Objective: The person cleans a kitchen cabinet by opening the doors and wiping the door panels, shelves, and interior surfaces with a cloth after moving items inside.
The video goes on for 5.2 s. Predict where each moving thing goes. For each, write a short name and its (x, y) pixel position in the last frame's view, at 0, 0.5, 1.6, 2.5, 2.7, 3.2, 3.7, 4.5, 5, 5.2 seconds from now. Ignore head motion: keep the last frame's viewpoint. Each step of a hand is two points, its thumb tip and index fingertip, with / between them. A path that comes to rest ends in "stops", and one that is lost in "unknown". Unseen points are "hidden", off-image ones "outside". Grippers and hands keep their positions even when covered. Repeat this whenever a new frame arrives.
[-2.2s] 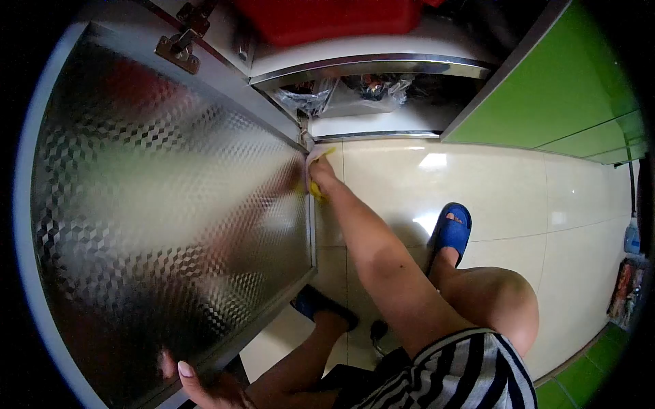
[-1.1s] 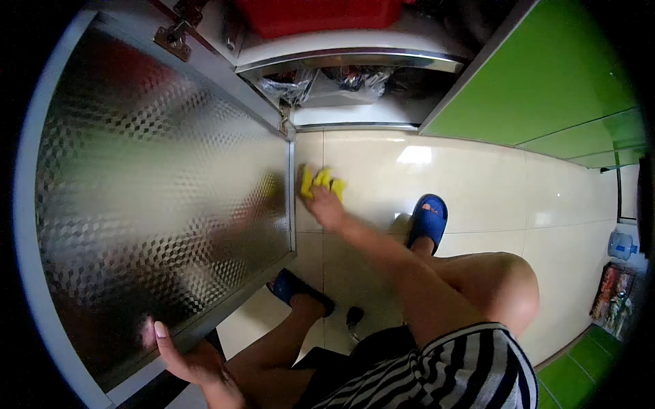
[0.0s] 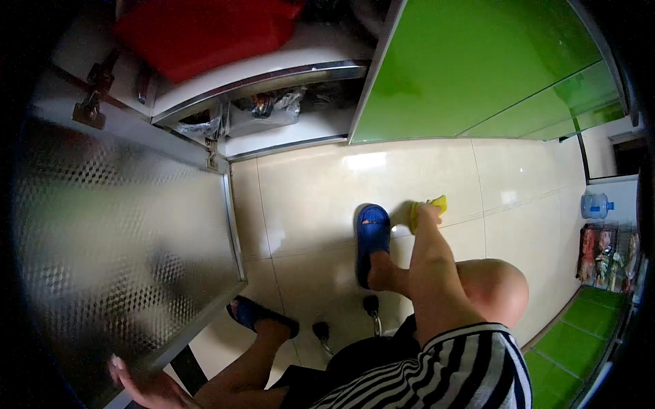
yellow cleaning cloth: (427, 211) (264, 187) (279, 175) (270, 183) (281, 169) (252, 210) (272, 216) (261, 315) (246, 317) (257, 321)
left hand: (114, 363)/(112, 348) (115, 372)/(117, 359) (115, 369)/(97, 353) (160, 369)/(113, 363) (158, 372)/(113, 357) (156, 383)/(120, 368) (120, 353)/(115, 345) (225, 359)/(179, 328) (225, 317)/(221, 299) (233, 319)/(219, 298)
right hand: (425, 205)/(436, 208) (282, 174)/(285, 159) (290, 181)/(284, 159) (248, 190)/(237, 179) (280, 181)/(277, 161) (261, 209)/(255, 191) (273, 205)/(271, 193) (244, 321)/(234, 297) (249, 327)/(235, 283) (248, 329)/(242, 305)

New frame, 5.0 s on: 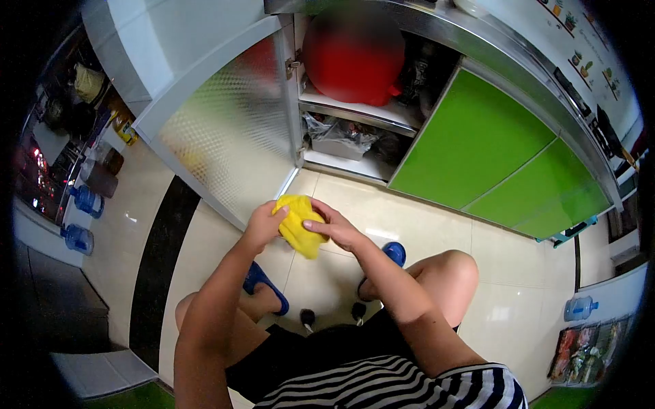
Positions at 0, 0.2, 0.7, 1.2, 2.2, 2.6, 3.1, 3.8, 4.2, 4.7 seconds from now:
yellow cleaning cloth: (300, 224) (304, 231) (363, 198) (336, 182) (303, 173) (353, 186) (313, 180) (361, 171) (306, 162) (303, 163)
left hand: (290, 213)/(287, 208) (291, 219)/(285, 208) (257, 237)/(255, 211) (228, 208)/(215, 201) (234, 220)/(228, 213) (239, 230)/(237, 219) (242, 233)/(244, 220) (249, 213)/(252, 208) (254, 217)/(259, 207) (266, 212)/(274, 203)
right hand: (304, 224)/(306, 201) (301, 226)/(299, 219) (365, 188)/(366, 190) (338, 173)/(341, 181) (308, 166)/(310, 171) (359, 180)/(360, 181) (318, 178)/(319, 176) (360, 176)/(367, 169) (312, 166)/(310, 159) (309, 168)/(308, 160)

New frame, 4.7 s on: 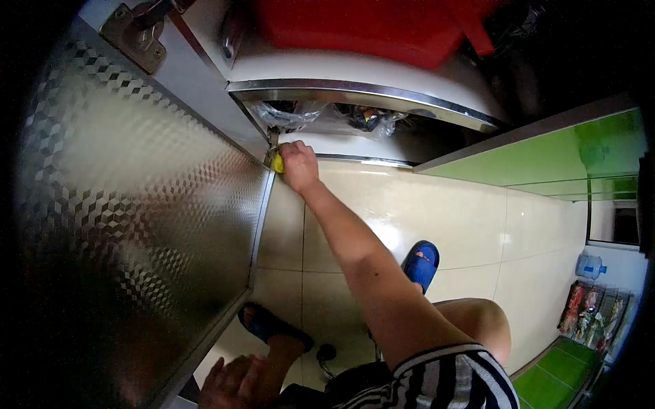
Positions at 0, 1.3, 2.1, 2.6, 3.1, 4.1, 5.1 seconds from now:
yellow cleaning cloth: (277, 162) (319, 152) (342, 157) (379, 265) (447, 363) (254, 76) (306, 81)
left hand: (270, 401)/(269, 364) (271, 389)/(262, 351) (274, 393)/(259, 358) (327, 386)/(314, 352) (446, 366)/(447, 325) outside outside/(506, 407)
right hand: (290, 167)/(285, 154) (319, 160)/(313, 150) (340, 165)/(338, 157) (377, 264)/(361, 241) (460, 370)/(479, 341) (250, 103)/(235, 72) (329, 105)/(307, 69)

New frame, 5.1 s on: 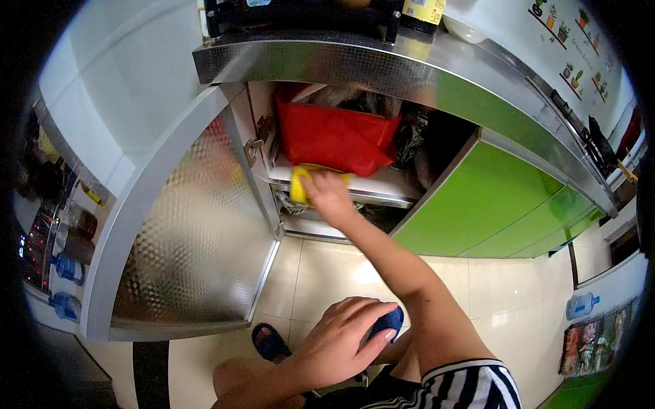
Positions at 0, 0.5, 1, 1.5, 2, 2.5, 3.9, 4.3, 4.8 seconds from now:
yellow cleaning cloth: (305, 183) (384, 201) (412, 252) (448, 336) (518, 334) (518, 329) (393, 260) (391, 253) (392, 254)
green cabinet door with metal lining: (473, 202) (473, 202) (479, 216) (517, 263) (543, 270) (545, 272) (552, 259) stops
left hand: (388, 335)/(391, 306) (366, 347)/(368, 320) (408, 331)/(411, 307) (414, 299)/(412, 278) (397, 287)/(394, 270) (396, 285)/(393, 268) (396, 245)/(392, 224) stops
right hand: (314, 195)/(306, 177) (393, 211)/(390, 198) (413, 252)/(414, 243) (454, 344)/(458, 335) (517, 343)/(526, 334) (517, 339)/(526, 329) (464, 194)/(468, 164) (454, 163)/(446, 148) (459, 170)/(443, 145)

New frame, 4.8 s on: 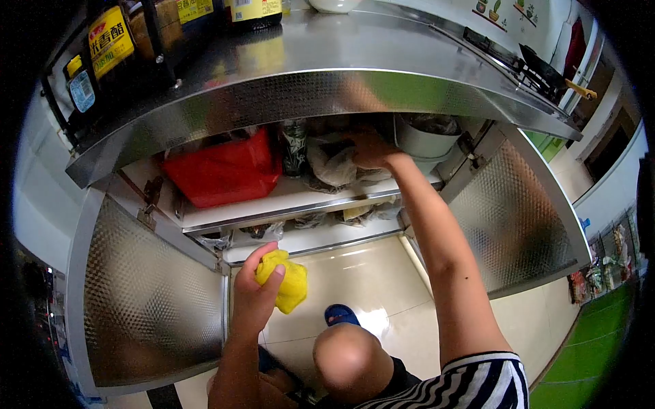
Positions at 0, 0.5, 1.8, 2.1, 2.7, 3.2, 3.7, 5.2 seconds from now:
yellow cleaning cloth: (285, 280) (293, 290) (293, 294) (286, 295) (270, 304) (259, 316) (252, 339) (248, 328)
white plastic bag with dark contents: (338, 162) (342, 163) (343, 149) (349, 147) (352, 159) stops
clear bottle with white cap: (294, 149) (294, 149) (294, 149) (294, 149) (297, 168) (300, 230) (258, 283) (235, 289)
small brown jar: hidden hidden hidden hidden (291, 139) (291, 139) (291, 139) (293, 122)
left hand: (282, 270)/(276, 248) (291, 279)/(284, 258) (287, 287)/(281, 267) (284, 286)/(277, 267) (266, 294)/(259, 271) (260, 305)/(249, 281) (273, 314)/(231, 271) (257, 309)/(223, 274)
right hand: (359, 158)/(334, 137) (361, 191)/(380, 151) (308, 165)/(339, 119) (295, 146)/(333, 103) (305, 198)/(296, 156) (321, 260)/(298, 224) (272, 316)/(234, 281) (282, 141)/(280, 135)

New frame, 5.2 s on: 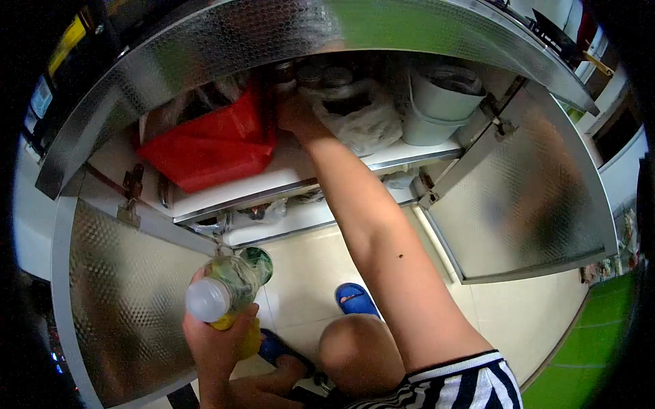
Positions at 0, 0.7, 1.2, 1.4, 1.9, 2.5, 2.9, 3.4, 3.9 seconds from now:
yellow cleaning cloth: (244, 335) (248, 337) (254, 344) (248, 343) (246, 347) (251, 339) (256, 341) (274, 336) (274, 328)
white plastic bag with dark contents: (358, 119) (358, 119) (342, 120) (337, 117) (321, 103) (326, 104) (331, 118) stops
clear bottle with white cap: (229, 285) (231, 282) (240, 283) (235, 287) (232, 291) (241, 280) (249, 275) (277, 264) (290, 117)
left hand: (252, 313)/(210, 274) (254, 310)/(205, 268) (264, 316)/(214, 273) (256, 316)/(204, 274) (253, 319)/(205, 277) (261, 310)/(212, 269) (272, 308)/(223, 268) (294, 301)/(243, 250) (284, 294)/(236, 247)
right hand: (274, 107)/(271, 99) (286, 99)/(272, 87) (338, 164)/(353, 108) (320, 163)/(332, 107) (299, 135)/(306, 95) (299, 141)/(314, 97) (324, 177)/(332, 128) (295, 298)/(270, 237) (278, 138)/(309, 94)

